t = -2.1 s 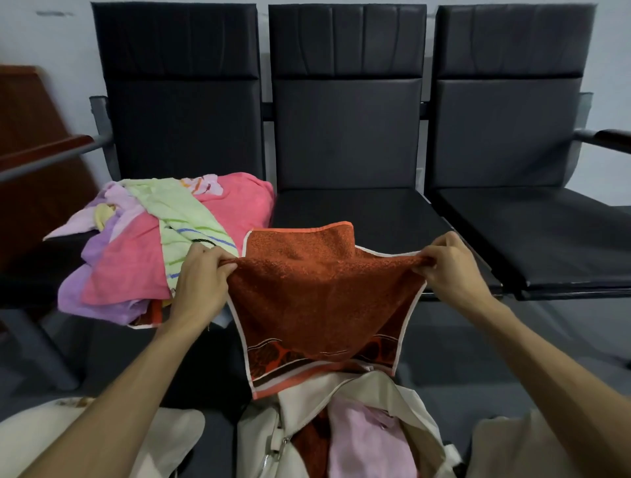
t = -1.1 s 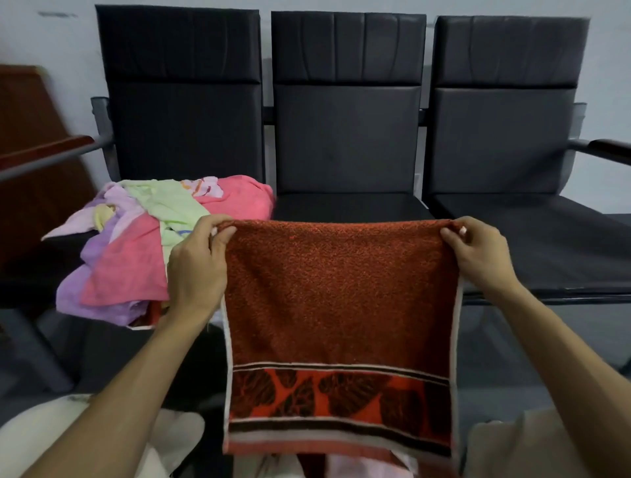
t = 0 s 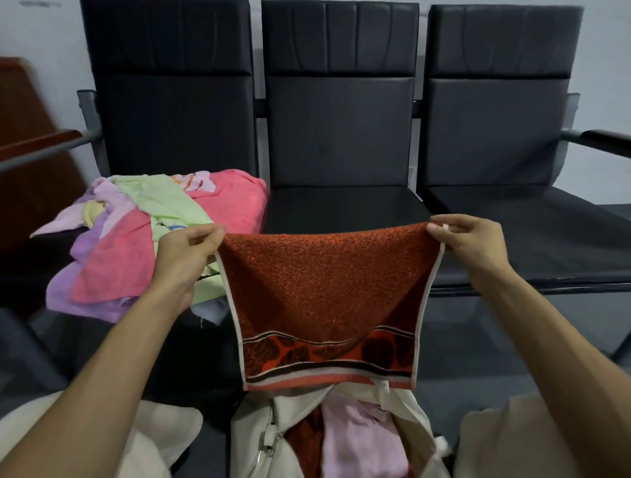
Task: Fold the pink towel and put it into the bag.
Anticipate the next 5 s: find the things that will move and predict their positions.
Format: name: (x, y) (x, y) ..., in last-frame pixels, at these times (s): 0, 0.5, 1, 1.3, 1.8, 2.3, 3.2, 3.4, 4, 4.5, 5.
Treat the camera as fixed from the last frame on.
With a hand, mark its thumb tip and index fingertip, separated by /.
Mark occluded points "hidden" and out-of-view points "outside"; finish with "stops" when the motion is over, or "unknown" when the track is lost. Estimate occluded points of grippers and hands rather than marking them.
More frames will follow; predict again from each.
rust-orange patterned towel: (329, 306) (324, 300) (341, 286) (337, 267) (342, 233) (347, 256) (340, 269) (339, 264) (321, 268) (352, 267) (347, 267)
left hand: (221, 233)/(223, 224) (224, 234)/(223, 228) (244, 222)/(245, 210) (245, 192)/(249, 197) (265, 169)/(270, 164) (270, 251)/(277, 245) (269, 268)/(253, 275) (261, 256)/(256, 267) (254, 230)/(255, 230) (369, 241)/(372, 225) (323, 276)/(345, 261)
right hand: (426, 228)/(430, 220) (427, 233)/(433, 229) (447, 224)/(437, 206) (441, 203)/(432, 191) (427, 166)/(420, 166) (434, 226)/(428, 236) (406, 268)/(420, 272) (407, 246)/(415, 257) (391, 268)/(391, 274) (391, 262)/(380, 266) (360, 260)/(373, 267)

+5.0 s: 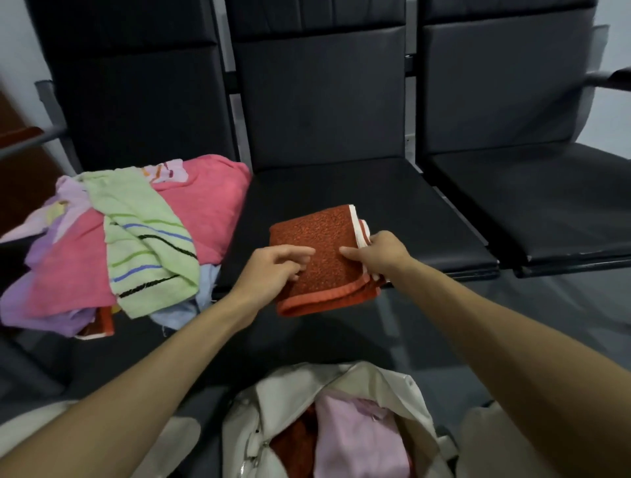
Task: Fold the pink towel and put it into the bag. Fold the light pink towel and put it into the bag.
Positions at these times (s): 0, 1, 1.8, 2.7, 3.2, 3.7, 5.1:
rust-orange patterned towel: (322, 258) (360, 360) outside outside outside outside (353, 435)
cream zippered bag: (335, 429) (335, 429) (329, 463) (323, 461) (317, 411) stops
left hand: (293, 271)/(316, 253) (303, 369)/(318, 354) outside outside outside/(376, 472) outside/(353, 470) (110, 267)/(127, 258)
right hand: (339, 248)/(357, 256) (374, 319)/(383, 327) (414, 438)/(401, 425) outside outside outside (191, 280)/(190, 274)

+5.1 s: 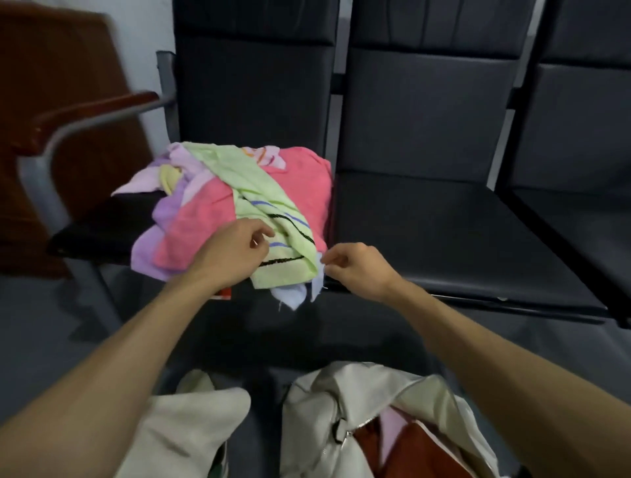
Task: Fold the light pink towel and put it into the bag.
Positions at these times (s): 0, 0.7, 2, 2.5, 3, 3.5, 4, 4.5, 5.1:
light green striped towel: (264, 207) (277, 201) (352, 262) (328, 263) (331, 260) (345, 263) (374, 289) (382, 309) (389, 323)
left hand: (266, 240)/(277, 235) (272, 214)/(282, 205) (373, 249)/(373, 249) (348, 264)/(362, 262) (335, 276)/(361, 251) (339, 263)/(331, 256) (338, 261)/(349, 269) (330, 238)/(343, 248) (320, 228)/(325, 242)
right hand: (328, 266)/(321, 260) (358, 203)/(350, 205) (435, 288)/(435, 286) (376, 246)/(368, 252) (373, 247)/(370, 250) (430, 245)/(423, 244) (457, 264)/(449, 269) (531, 257)/(510, 260) (567, 270)/(561, 260)

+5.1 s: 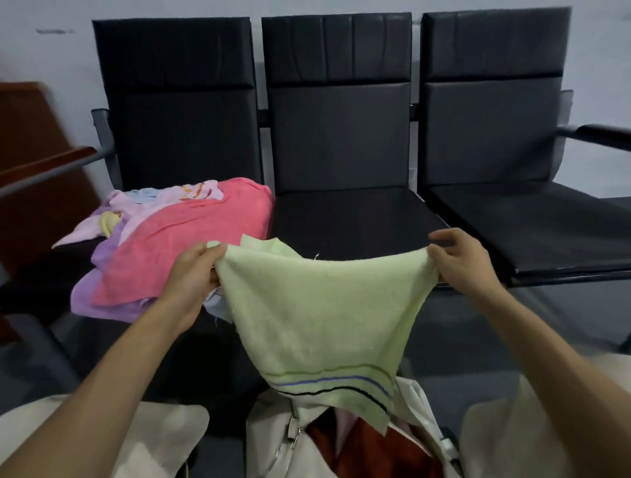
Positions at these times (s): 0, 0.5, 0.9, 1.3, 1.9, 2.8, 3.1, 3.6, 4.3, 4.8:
light green striped towel: (327, 320) (330, 303) (326, 317) (322, 319) (331, 328) (326, 323) (319, 311) (324, 300) (339, 239) (346, 249)
left hand: (225, 243)/(228, 254) (234, 254)/(237, 249) (242, 286)/(254, 277) (235, 253)/(234, 271) (219, 240)/(229, 236) (224, 249)/(222, 242) (225, 251)/(218, 233) (222, 235)/(220, 235) (260, 173)/(261, 176) (275, 213)/(276, 214)
right hand: (431, 246)/(428, 238) (430, 242)/(429, 234) (427, 253)/(425, 252) (402, 253)/(402, 262) (443, 229)/(438, 231) (426, 231)/(426, 231) (417, 255)/(421, 236) (429, 237)/(434, 234) (415, 167)/(410, 176) (429, 207)/(423, 209)

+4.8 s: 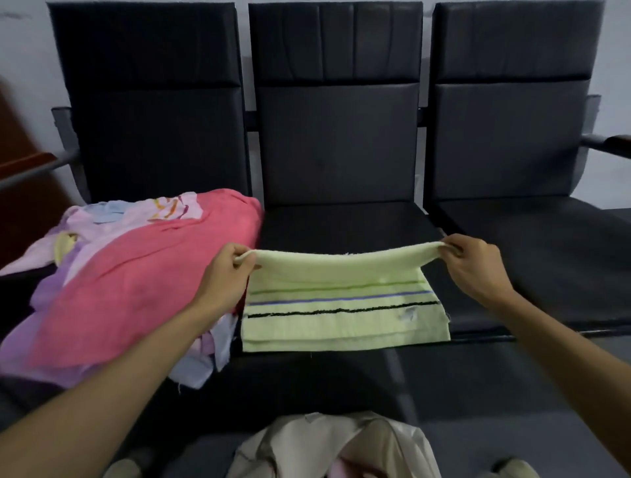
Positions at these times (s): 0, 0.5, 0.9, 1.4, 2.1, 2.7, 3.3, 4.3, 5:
light green striped towel: (343, 298) (346, 314) (343, 312) (342, 314) (288, 323) (314, 317) (323, 309) outside outside
cream zippered bag: (335, 450) (335, 450) (335, 450) (335, 450) (335, 450) (335, 450) (335, 450) (335, 450) outside
left hand: (254, 251)/(254, 255) (268, 326)/(268, 332) (259, 313)/(237, 313) (260, 307)/(259, 309) (203, 258)/(211, 259) (351, 297)/(358, 291) (276, 315)/(271, 295) outside outside
right hand: (445, 245)/(437, 245) (439, 314)/(451, 331) (431, 314)/(446, 315) (422, 296)/(426, 306) (357, 300)/(357, 303) (368, 291)/(349, 307) (339, 274)/(336, 277) outside/(384, 472) outside

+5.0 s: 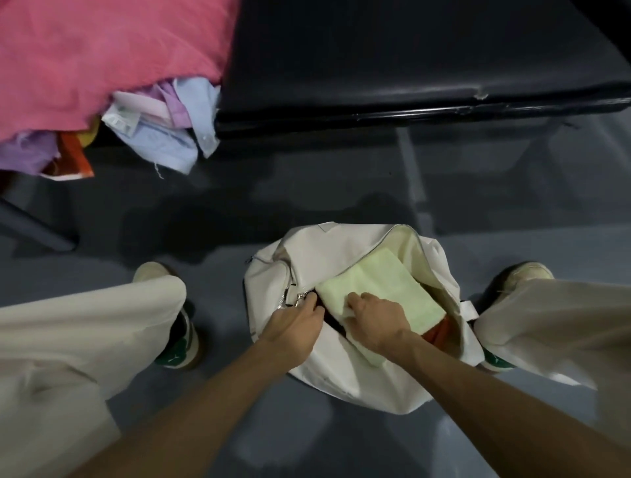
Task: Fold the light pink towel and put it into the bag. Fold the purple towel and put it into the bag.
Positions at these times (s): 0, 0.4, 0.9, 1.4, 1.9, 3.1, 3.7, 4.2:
light green striped towel: (383, 296) (374, 296) (341, 321) (347, 304) stops
pink towel: (104, 49) (104, 49) (104, 49) (104, 49) (104, 49) (107, 17) (276, 74) (328, 90)
cream zippered bag: (360, 317) (361, 317) (360, 315) (348, 265) stops
left hand: (308, 321)/(317, 313) (302, 355)/(324, 343) (303, 369)/(314, 367) (305, 323)/(323, 318) (272, 206)/(291, 197) (118, 60)/(99, 15) (276, 60)/(271, 31) (289, 66)/(290, 72)
right hand: (348, 311)/(349, 298) (349, 299)/(346, 292) (315, 344)/(313, 348) (358, 305)/(353, 310) (337, 202)/(327, 210) outside/(196, 2) (420, 45)/(407, 64) (469, 60)/(484, 61)

